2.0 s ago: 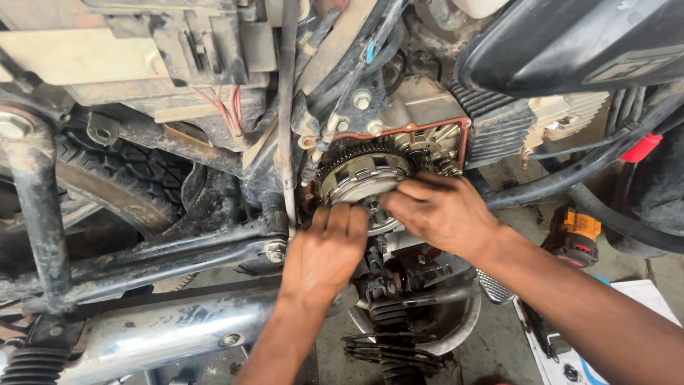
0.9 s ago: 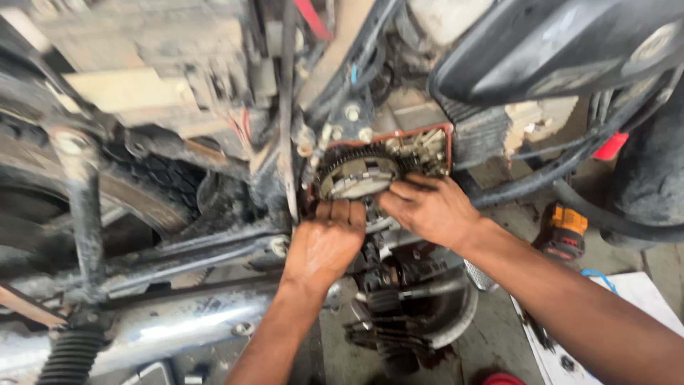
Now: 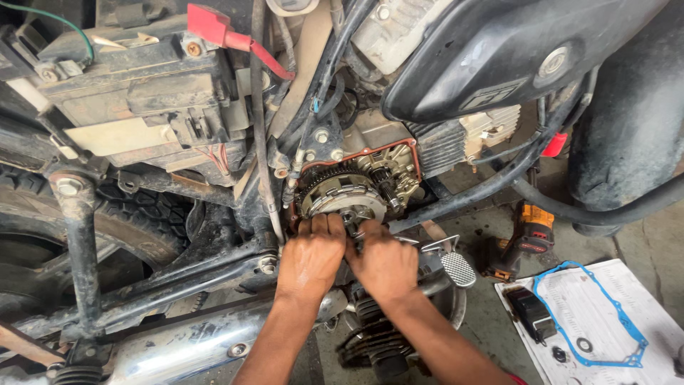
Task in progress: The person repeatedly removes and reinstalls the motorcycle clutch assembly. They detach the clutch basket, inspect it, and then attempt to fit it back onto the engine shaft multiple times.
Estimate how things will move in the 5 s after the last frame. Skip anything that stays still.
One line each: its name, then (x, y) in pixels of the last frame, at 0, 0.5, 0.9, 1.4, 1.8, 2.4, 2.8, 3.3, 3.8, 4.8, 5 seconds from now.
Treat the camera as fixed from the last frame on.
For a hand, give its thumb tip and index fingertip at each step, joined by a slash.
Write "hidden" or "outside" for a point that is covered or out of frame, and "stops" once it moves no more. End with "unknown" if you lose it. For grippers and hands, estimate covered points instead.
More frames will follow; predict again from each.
left hand: (324, 238)/(325, 231) (326, 239)/(327, 236) (321, 247)/(325, 239) (325, 243)/(327, 239) (323, 241)/(327, 234) (319, 240)/(321, 235) (320, 238)/(321, 234) (320, 242)/(324, 235) (324, 237)/(328, 229) (325, 250)/(329, 244) (321, 248)/(327, 244)
right hand: (347, 240)/(365, 233) (350, 238)/(363, 241) (356, 239)/(363, 241) (351, 241)/(362, 238) (349, 241)/(359, 237) (347, 242)/(355, 239) (359, 226)/(366, 217) (359, 224)/(357, 216) (362, 220)/(362, 220) (379, 226)/(374, 223) (380, 226)/(371, 221)

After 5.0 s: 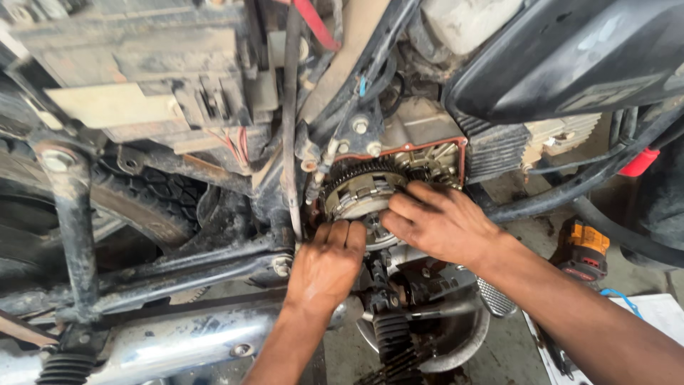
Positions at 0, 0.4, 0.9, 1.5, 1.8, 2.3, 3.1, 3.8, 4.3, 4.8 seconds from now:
left hand: (339, 244)/(346, 241) (342, 242)/(349, 239) (345, 246)/(350, 241) (347, 246)/(352, 240) (344, 247)/(350, 240) (349, 245)/(354, 237) (345, 249)/(351, 242) (349, 249)/(354, 242) stops

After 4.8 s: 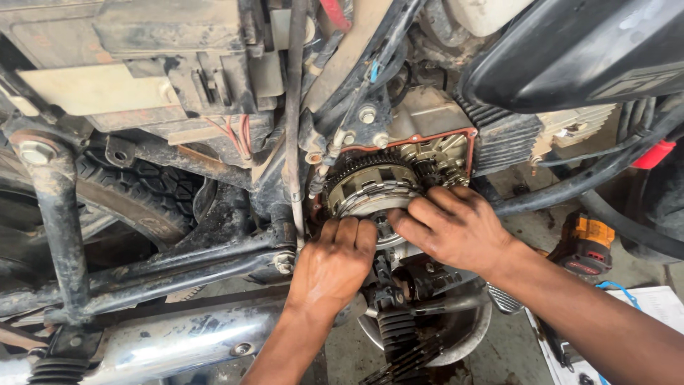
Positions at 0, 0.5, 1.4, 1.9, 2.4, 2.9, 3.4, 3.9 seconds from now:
round silver clutch hub and plate assembly: (379, 216) (381, 229) outside (439, 380) (398, 356) outside outside outside
left hand: (353, 246)/(357, 241) (354, 255)/(357, 252) outside/(301, 358) outside/(391, 334) (304, 299)/(405, 299) (364, 319)/(420, 277) outside/(435, 325) outside
right hand: (415, 228)/(398, 216) (418, 237)/(404, 228) outside (493, 358)/(459, 340) (472, 317)/(468, 299) outside/(410, 291) (459, 353)/(433, 314) outside/(441, 351)

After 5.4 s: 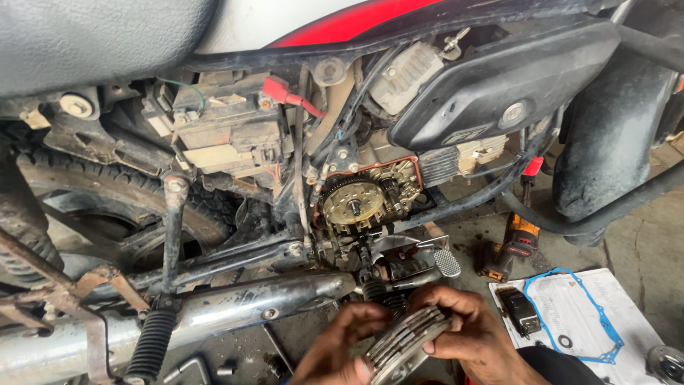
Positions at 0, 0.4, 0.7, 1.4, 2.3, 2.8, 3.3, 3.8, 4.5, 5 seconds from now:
round silver clutch hub and plate assembly: (408, 346) (401, 323) (388, 310) (398, 320) (402, 330) (412, 338) (410, 341) (405, 372) (400, 371) (390, 364)
left hand: (370, 363)/(387, 315) (368, 298)/(409, 302) (339, 276)/(396, 271) (354, 280)/(403, 265) (364, 301)/(396, 253) (380, 342)/(386, 315) (376, 356)/(378, 336) (378, 359)/(388, 340) (379, 342)/(381, 334) (379, 320)/(376, 305)
right hand: (427, 343)/(414, 317) (417, 311)/(419, 262) (399, 353)/(397, 271) (412, 370)/(393, 284) (426, 307)/(413, 287) (429, 318)/(412, 302) (427, 328)/(414, 313) (422, 364)/(396, 338) (419, 359)/(397, 330) (401, 345)/(391, 309)

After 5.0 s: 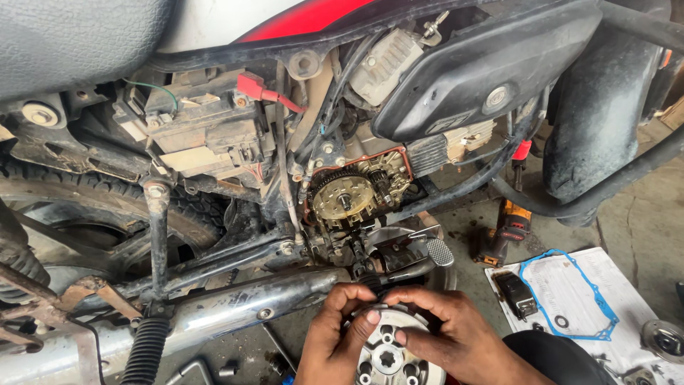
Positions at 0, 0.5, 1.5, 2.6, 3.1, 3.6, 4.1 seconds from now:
round silver clutch hub and plate assembly: (388, 356) (388, 351) (359, 304) (347, 280) (347, 294) (352, 308) (349, 310)
left hand: (375, 313)/(371, 298) (377, 305)/(376, 301) (344, 271)/(332, 268) (318, 261)/(313, 258) (305, 268)/(311, 269) (311, 269)/(323, 265) (308, 271)/(316, 269)
right hand: (398, 336)/(387, 302) (397, 326)/(391, 295) (379, 315)/(375, 298) (367, 285)/(367, 266) (400, 252)/(369, 232) (391, 292)/(378, 255) (387, 302)/(386, 281)

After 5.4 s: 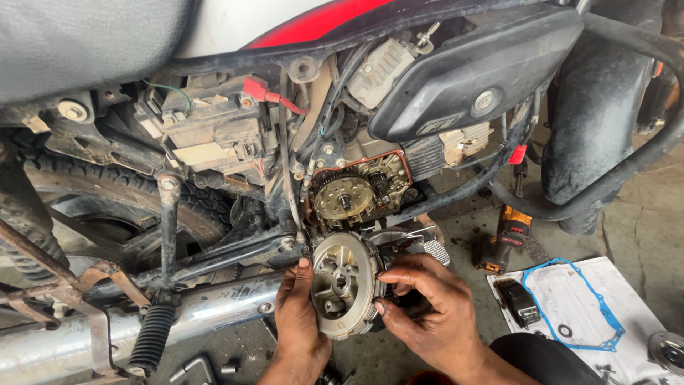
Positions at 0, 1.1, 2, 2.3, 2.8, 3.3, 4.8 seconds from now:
round silver clutch hub and plate assembly: (344, 283) (342, 268) (342, 267) (342, 266) (345, 276) (355, 299) (366, 289)
left hand: (301, 264)/(313, 269) (297, 264)/(311, 258) (298, 266)/(306, 262) (299, 265)/(309, 262) (317, 256)/(300, 250) (344, 277)/(324, 263) (343, 295)/(348, 281)
right hand: (379, 302)/(385, 276) (369, 304)/(380, 277) (372, 300)/(383, 272) (376, 297)/(383, 273) (375, 290)/(370, 262) (375, 310)/(374, 291) (400, 274)/(391, 270)

